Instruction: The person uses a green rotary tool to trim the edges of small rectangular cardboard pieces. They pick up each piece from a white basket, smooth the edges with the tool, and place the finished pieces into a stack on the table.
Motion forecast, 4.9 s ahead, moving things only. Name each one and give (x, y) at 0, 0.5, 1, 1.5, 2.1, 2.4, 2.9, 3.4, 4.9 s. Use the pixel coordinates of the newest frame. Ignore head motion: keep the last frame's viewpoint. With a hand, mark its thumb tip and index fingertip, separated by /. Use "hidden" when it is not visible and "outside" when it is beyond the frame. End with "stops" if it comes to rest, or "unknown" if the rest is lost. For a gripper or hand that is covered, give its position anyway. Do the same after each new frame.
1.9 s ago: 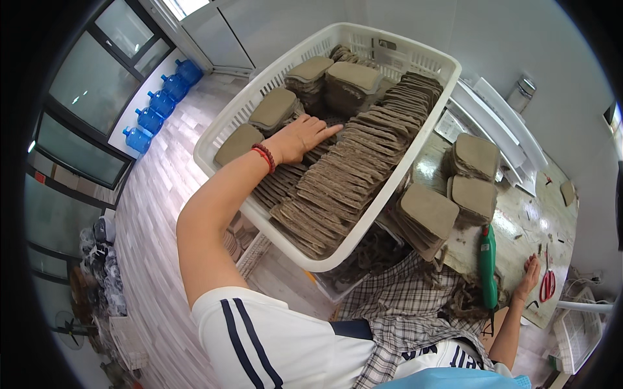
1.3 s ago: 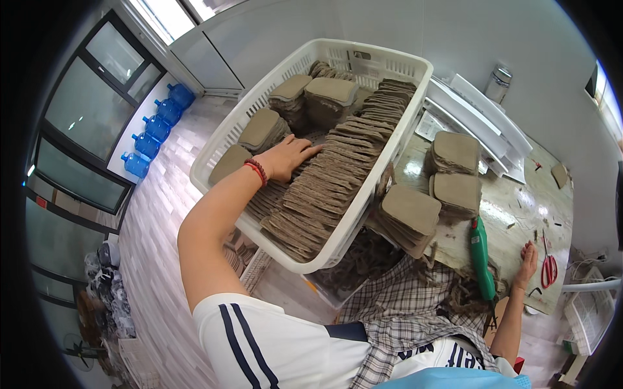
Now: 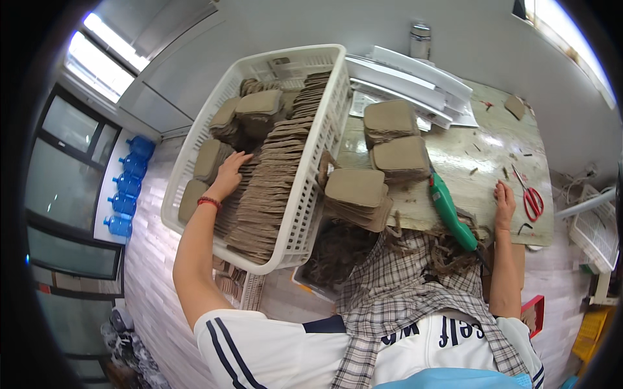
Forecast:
stack of brown pieces: (356, 196) (356, 196) (356, 196) (362, 190) (355, 190) (362, 194) (384, 209) (401, 201) (222, 125)
left hand: (234, 178)/(249, 155) (230, 176)/(245, 159) (342, 222)/(357, 193) (357, 204)/(348, 191) (359, 199)/(326, 179) (354, 203)/(337, 185) (381, 241)/(361, 189) (388, 230)/(397, 183) (226, 142)/(201, 106)
right hand: (500, 186)/(499, 182) (498, 185)/(496, 180) (447, 216)/(461, 196) (439, 216)/(452, 197) (373, 198)/(393, 186) (365, 203)/(396, 178) (390, 242)/(411, 182) (404, 231)/(431, 178) (417, 184)/(419, 168)

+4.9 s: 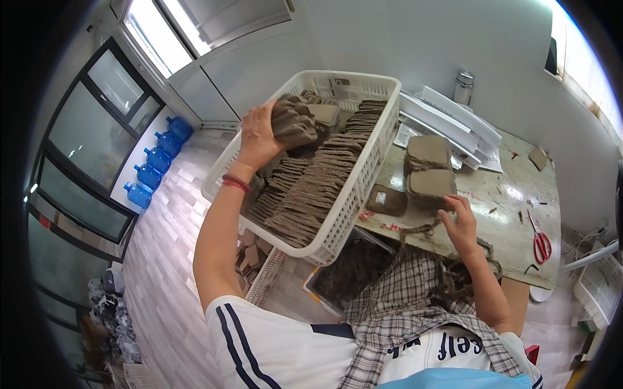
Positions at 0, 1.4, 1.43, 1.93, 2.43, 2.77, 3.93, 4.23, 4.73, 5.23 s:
stack of brown pieces: (291, 122) (304, 148) (303, 149) (308, 159) (308, 159) (307, 160) (308, 160) (300, 154) stops
left hand: (290, 137)/(279, 99) (289, 154)/(304, 132) (290, 154)/(305, 132) (294, 163)/(310, 145) (296, 165)/(311, 148) (294, 165)/(310, 148) (311, 166)/(313, 146) (298, 151)/(298, 138) (383, 233)/(385, 228) (390, 211)/(388, 197)
right hand: (443, 212)/(448, 199) (316, 166)/(323, 158) (316, 166)/(323, 159) (315, 168)/(325, 159) (313, 167)/(325, 154) (315, 167)/(324, 154) (313, 133)/(321, 135) (323, 102)/(326, 105) (466, 217)/(473, 206) (461, 251)/(476, 231)

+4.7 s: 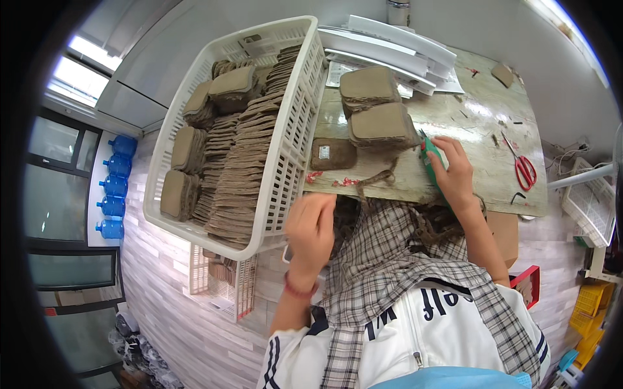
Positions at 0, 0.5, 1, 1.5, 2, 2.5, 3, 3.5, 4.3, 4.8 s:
brown piece with white label: (333, 154) (329, 148) (263, 162) (184, 181) (205, 192) (205, 212) hidden hidden hidden hidden
left hand: (327, 203)/(327, 198) (339, 162)/(333, 147) (243, 181)/(238, 167) (174, 196)/(171, 179) (193, 206)/(194, 190) (194, 210)/(209, 198) (185, 224)/(206, 215) (201, 116)/(202, 117) (249, 61)/(252, 58) (359, 141)/(370, 124)
right hand: (428, 154)/(434, 140) (432, 189)/(444, 164) (434, 188)/(446, 164) (436, 186)/(447, 163) (437, 186)/(448, 163) (438, 186)/(448, 162) (437, 187)/(447, 163) (435, 192)/(447, 165) (437, 192)/(451, 167) (436, 198)/(451, 173)

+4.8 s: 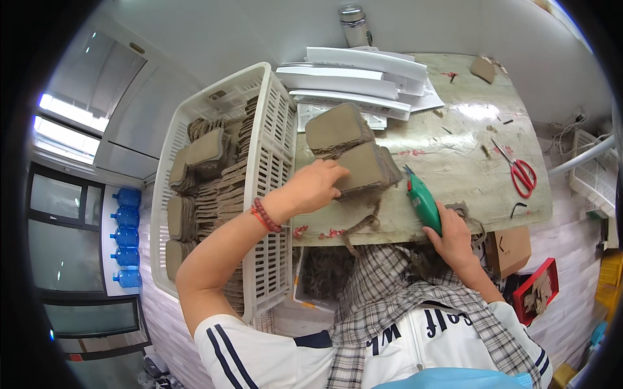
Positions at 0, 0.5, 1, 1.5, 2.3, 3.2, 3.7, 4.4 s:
green rotary trimming tool: (424, 203) (440, 209) (473, 222) (473, 235) (473, 249) (487, 251) (476, 263) (468, 264)
stack of untrimmed brown pieces: (366, 169) (412, 165) (437, 173) (483, 240) stops
brown rectangular piece: hidden hidden (409, 149) (402, 173) (419, 196) (426, 225) (418, 241) (407, 256)
left hand: (337, 192)/(345, 171) (385, 186)/(388, 163) (403, 160)/(386, 148) (410, 184)/(394, 168) (428, 209)/(413, 189) (424, 241)/(426, 217) (412, 256)/(417, 230) (399, 261)/(406, 245)
right hand: (429, 230)/(440, 202) (443, 234)/(456, 209) (469, 234)/(473, 222) (473, 248)/(470, 242) (473, 267)/(473, 253) (489, 270)/(488, 255) (478, 284)/(484, 261) (473, 281)/(472, 266)

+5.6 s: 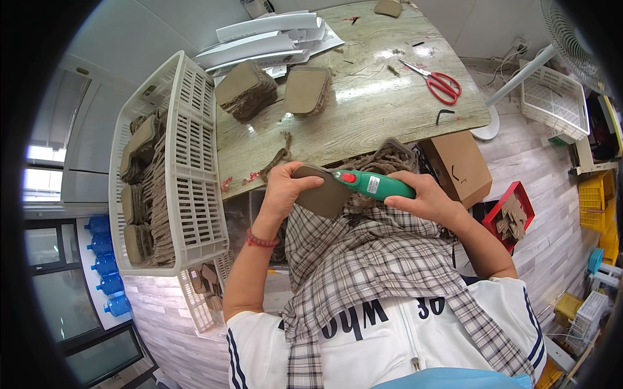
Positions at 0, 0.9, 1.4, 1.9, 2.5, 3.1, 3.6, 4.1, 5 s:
green rotary trimming tool: (377, 186) (377, 178) (375, 176) (390, 156) (397, 160) (395, 151) (402, 150) (408, 145) (418, 166)
brown rectangular piece: (321, 192) (294, 166) (312, 167) (243, 156) (256, 149) stops
brown rectangular piece: hidden hidden hidden hidden (310, 88) (314, 94) (329, 97) (351, 114) (351, 154)
left hand: (320, 181)/(318, 173) (287, 170)/(278, 156) (305, 171)/(290, 163) (238, 157)/(226, 150) (310, 103)/(283, 94) (315, 103)/(303, 97) (339, 110)/(319, 95) (360, 129)/(343, 107) (343, 169)/(349, 134)
right hand: (388, 203)/(387, 182) (384, 195)/(386, 181) (383, 194)/(387, 181) (394, 174)/(396, 165) (402, 176)/(405, 168) (398, 169)/(402, 159) (404, 169)/(405, 160) (410, 163)/(409, 156) (424, 188)/(429, 164)

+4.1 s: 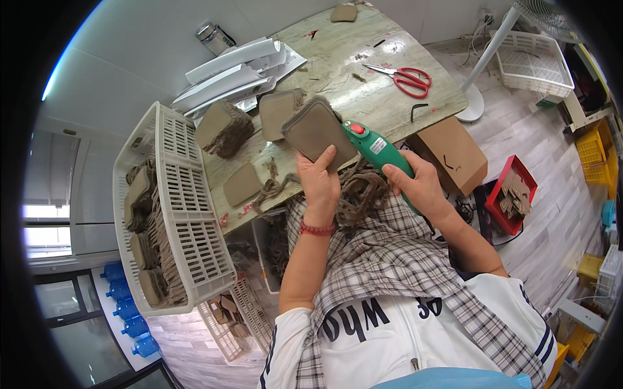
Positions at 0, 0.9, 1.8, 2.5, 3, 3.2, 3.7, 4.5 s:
green rotary trimming tool: (381, 152) (396, 171) (382, 180) (375, 190) (358, 189) (373, 179) (379, 178) (373, 160)
brown rectangular piece: (319, 134) (328, 172) (304, 186) (314, 199) (330, 214) (260, 188) (237, 188) (237, 188)
brown rectangular piece: hidden hidden hidden hidden hidden hidden (279, 113) (288, 122)
left hand: (333, 146)/(312, 129) (324, 188)/(325, 152) (299, 180)/(294, 173) (312, 189)/(311, 184) (324, 203)/(324, 194) (253, 182)/(251, 175) (277, 133)/(257, 129) (297, 129)/(281, 122)
right hand: (386, 170)/(386, 162) (405, 191)/(408, 166) (394, 194)/(391, 184) (388, 206)/(386, 187) (372, 203)/(370, 186) (381, 195)/(380, 184) (387, 193)/(388, 184) (377, 177)/(380, 166)

